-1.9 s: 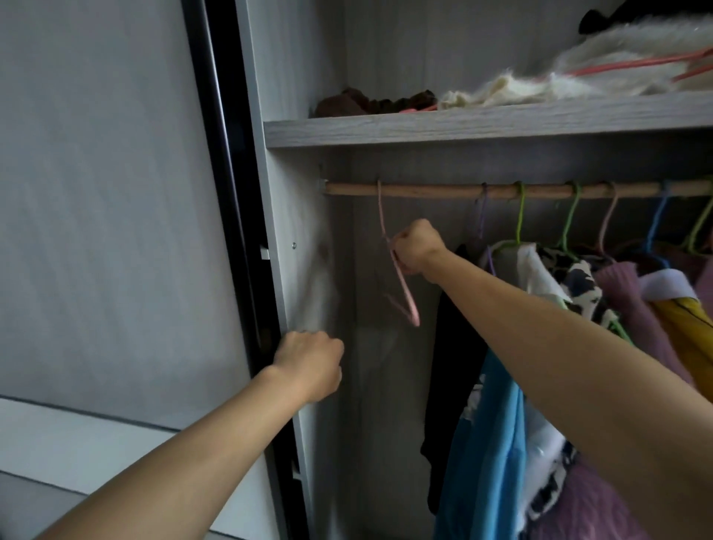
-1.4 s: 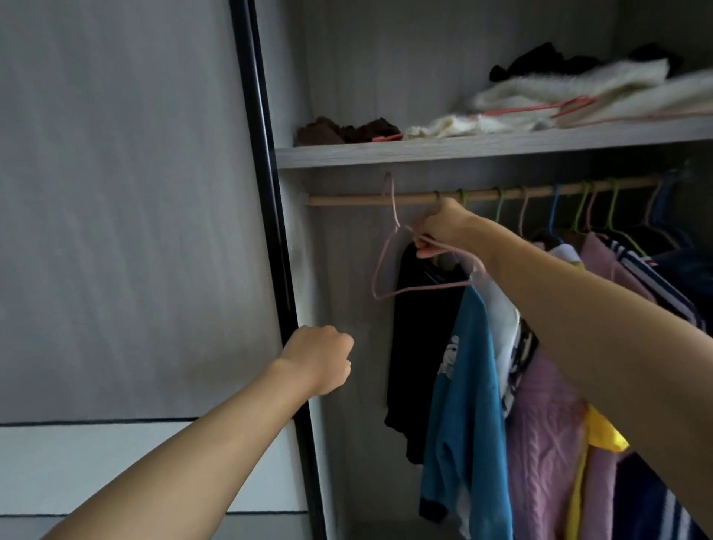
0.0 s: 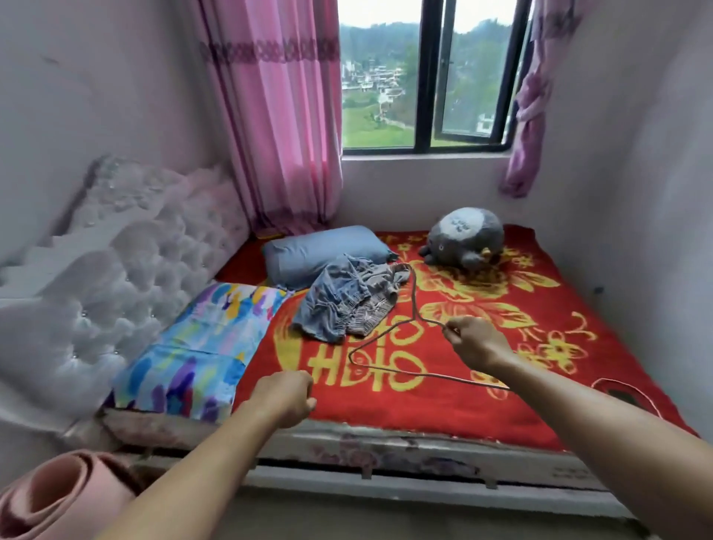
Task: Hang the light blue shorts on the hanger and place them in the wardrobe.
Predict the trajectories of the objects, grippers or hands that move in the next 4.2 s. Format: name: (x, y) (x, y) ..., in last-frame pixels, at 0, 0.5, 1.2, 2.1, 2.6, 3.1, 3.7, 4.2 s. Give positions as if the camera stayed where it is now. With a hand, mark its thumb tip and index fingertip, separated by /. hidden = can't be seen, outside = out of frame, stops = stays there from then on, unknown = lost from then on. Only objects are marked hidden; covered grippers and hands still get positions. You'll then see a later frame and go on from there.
pink wire hanger: (423, 345) (436, 291) (421, 326) (422, 343) stops
light blue denim cargo shorts: (329, 301) (329, 301) (329, 301) (331, 304) (344, 295) (325, 269) (311, 231) (299, 247)
left hand: (318, 399)/(307, 395) (339, 327)/(333, 330) (350, 341)/(347, 341) (317, 334)/(322, 331) (316, 317)/(316, 320) (294, 248)/(278, 246) (228, 155)/(206, 149) (227, 112)/(201, 102)
right hand: (445, 328)/(449, 345) (451, 289)/(448, 296) (429, 330)/(426, 333) (353, 323)/(349, 308) (388, 312)/(382, 310) (374, 219)/(363, 215) (379, 123)/(362, 117) (384, 76)/(388, 92)

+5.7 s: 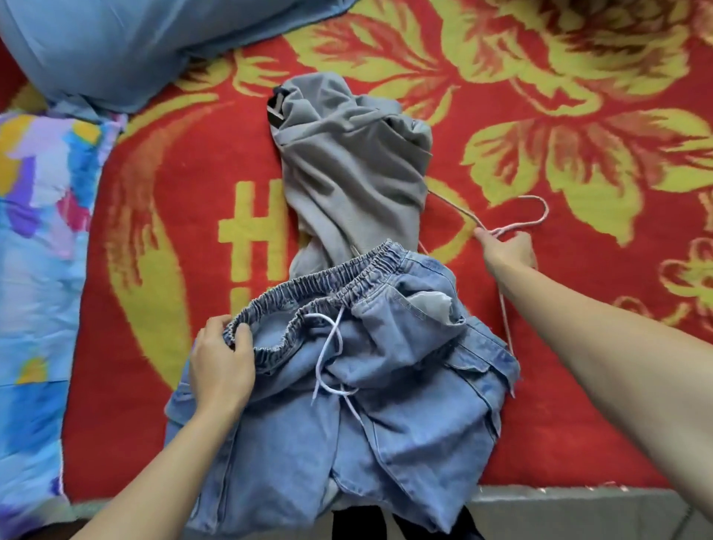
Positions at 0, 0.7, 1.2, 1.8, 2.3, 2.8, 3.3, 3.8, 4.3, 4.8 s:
pink wire hanger: (487, 236) (500, 161) (318, 233) (230, 276) (203, 294) (214, 332) (210, 351) (273, 323) (279, 315) (206, 252)
light blue denim cargo shorts: (351, 395) (349, 372) (339, 401) (333, 407) (328, 415) (327, 420) (338, 427) (342, 427) (324, 429) (304, 457)
left hand: (238, 325)/(233, 319) (212, 265)/(219, 265) (222, 271)/(237, 270) (210, 292)/(211, 319) (157, 298)/(157, 362) (166, 337)/(161, 399) (157, 368)/(155, 424) (263, 327)/(255, 352) (188, 360)/(210, 351) (55, 332)/(85, 328)
right hand: (478, 227)/(504, 240) (511, 97)/(523, 139) (287, 212)/(342, 227) (284, 235)/(307, 239) (314, 272)/(334, 254) (437, 249)/(432, 257) (396, 281)/(389, 277) (347, 290)/(349, 282) (335, 300)/(360, 293) (326, 225)/(368, 244)

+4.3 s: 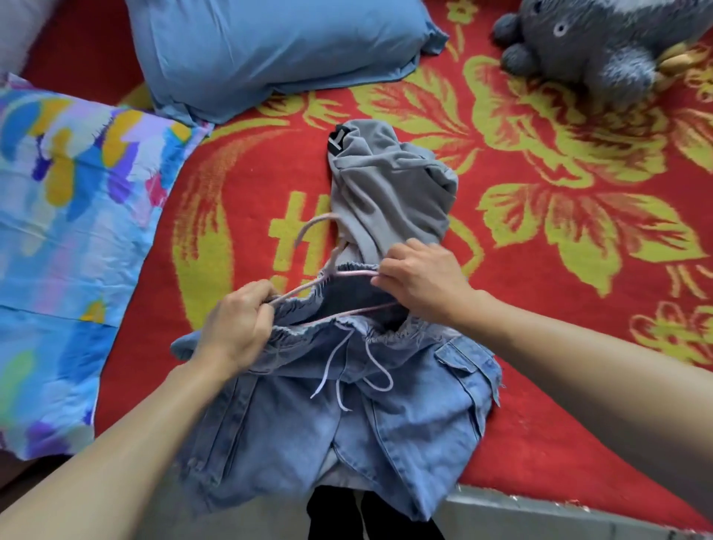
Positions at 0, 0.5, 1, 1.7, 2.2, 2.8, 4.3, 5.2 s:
pink wire hanger: (334, 284) (339, 208) hidden hidden hidden hidden hidden hidden
left hand: (265, 303)/(275, 304) (229, 244)/(229, 253) unknown
right hand: (376, 282)/(392, 283) (407, 209)/(423, 231) unknown

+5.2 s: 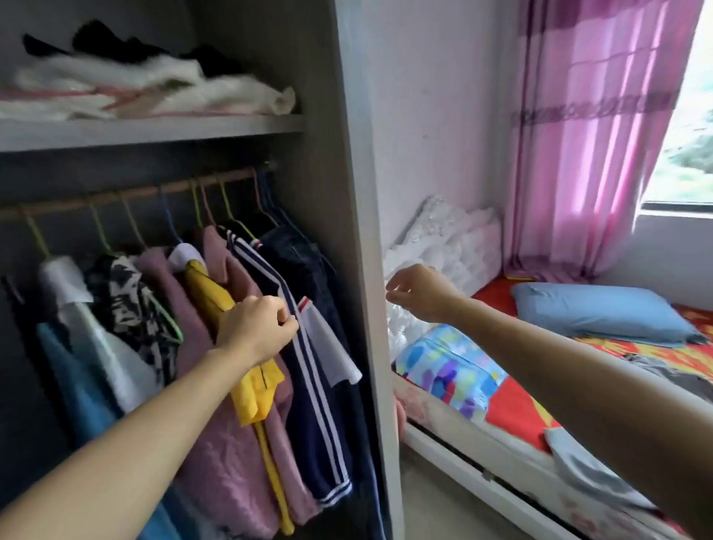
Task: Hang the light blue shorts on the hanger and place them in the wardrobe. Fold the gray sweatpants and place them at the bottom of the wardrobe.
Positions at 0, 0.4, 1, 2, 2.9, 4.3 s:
gray sweatpants: (624, 434) (624, 434) (624, 434) (624, 434) outside outside
left hand: (293, 314)/(280, 323) (480, 315)/(471, 314) (631, 337)/(619, 338) (641, 392)/(637, 395) (672, 417)/(660, 414) (657, 393)/(656, 388)
right hand: (390, 295)/(391, 297) (584, 312)/(581, 314) outside (710, 373)/(712, 370) outside outside

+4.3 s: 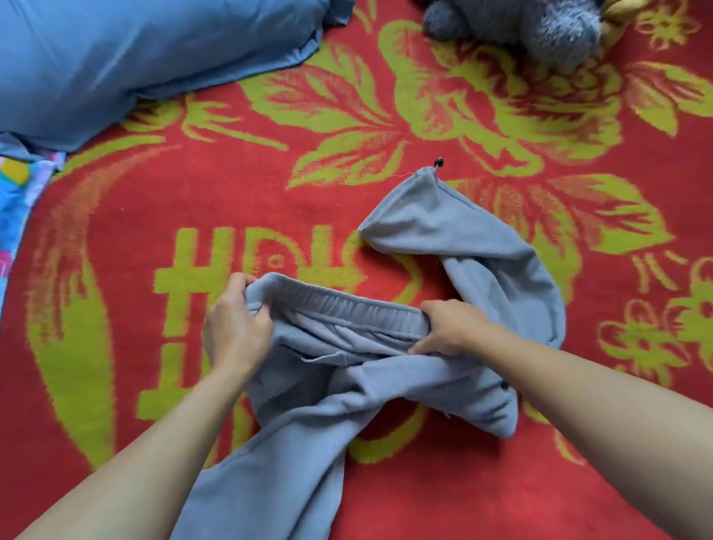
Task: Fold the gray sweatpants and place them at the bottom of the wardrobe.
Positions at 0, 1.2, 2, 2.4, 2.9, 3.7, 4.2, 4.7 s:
gray sweatpants: (373, 367) (301, 329) (291, 410) (302, 388) (298, 342) (248, 299) (267, 298) (276, 307)
left hand: (260, 300)/(256, 289) (182, 431)/(167, 404) outside outside (161, 289)/(153, 302) (159, 258)/(159, 237) (349, 375)/(361, 334) (373, 402)/(373, 402)
right hand: (408, 352)/(424, 325) (369, 409)/(360, 371) (440, 511)/(431, 502) (330, 478)/(333, 459) (344, 225)/(365, 205) (389, 204)/(401, 186) (475, 343)/(469, 340) (500, 290)/(488, 291)

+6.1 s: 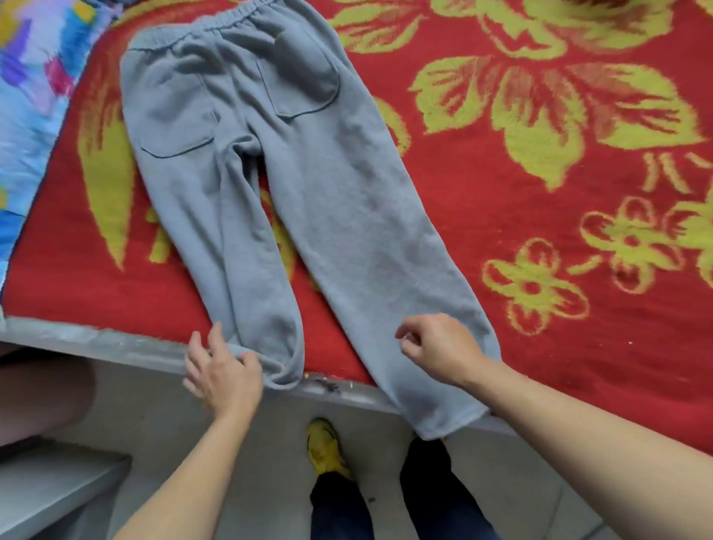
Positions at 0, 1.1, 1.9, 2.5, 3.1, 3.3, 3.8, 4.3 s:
gray sweatpants: (284, 200) (286, 225) (307, 229) (302, 202) (250, 174) (234, 190) (232, 212) (214, 241)
left hand: (248, 361)/(221, 329) (234, 348)/(221, 344) (304, 288)/(299, 275) (307, 89)/(328, 66) (232, 49)/(244, 46) (146, 93)/(152, 92) (229, 316)/(252, 306) (218, 390)/(223, 365)
right hand: (406, 336)/(394, 332) (299, 357)/(321, 357) (434, 285)/(469, 255) (396, 210)/(420, 202) (327, 204)/(339, 202) (207, 294)/(224, 277) (360, 332)/(355, 313) (324, 429)/(339, 414)

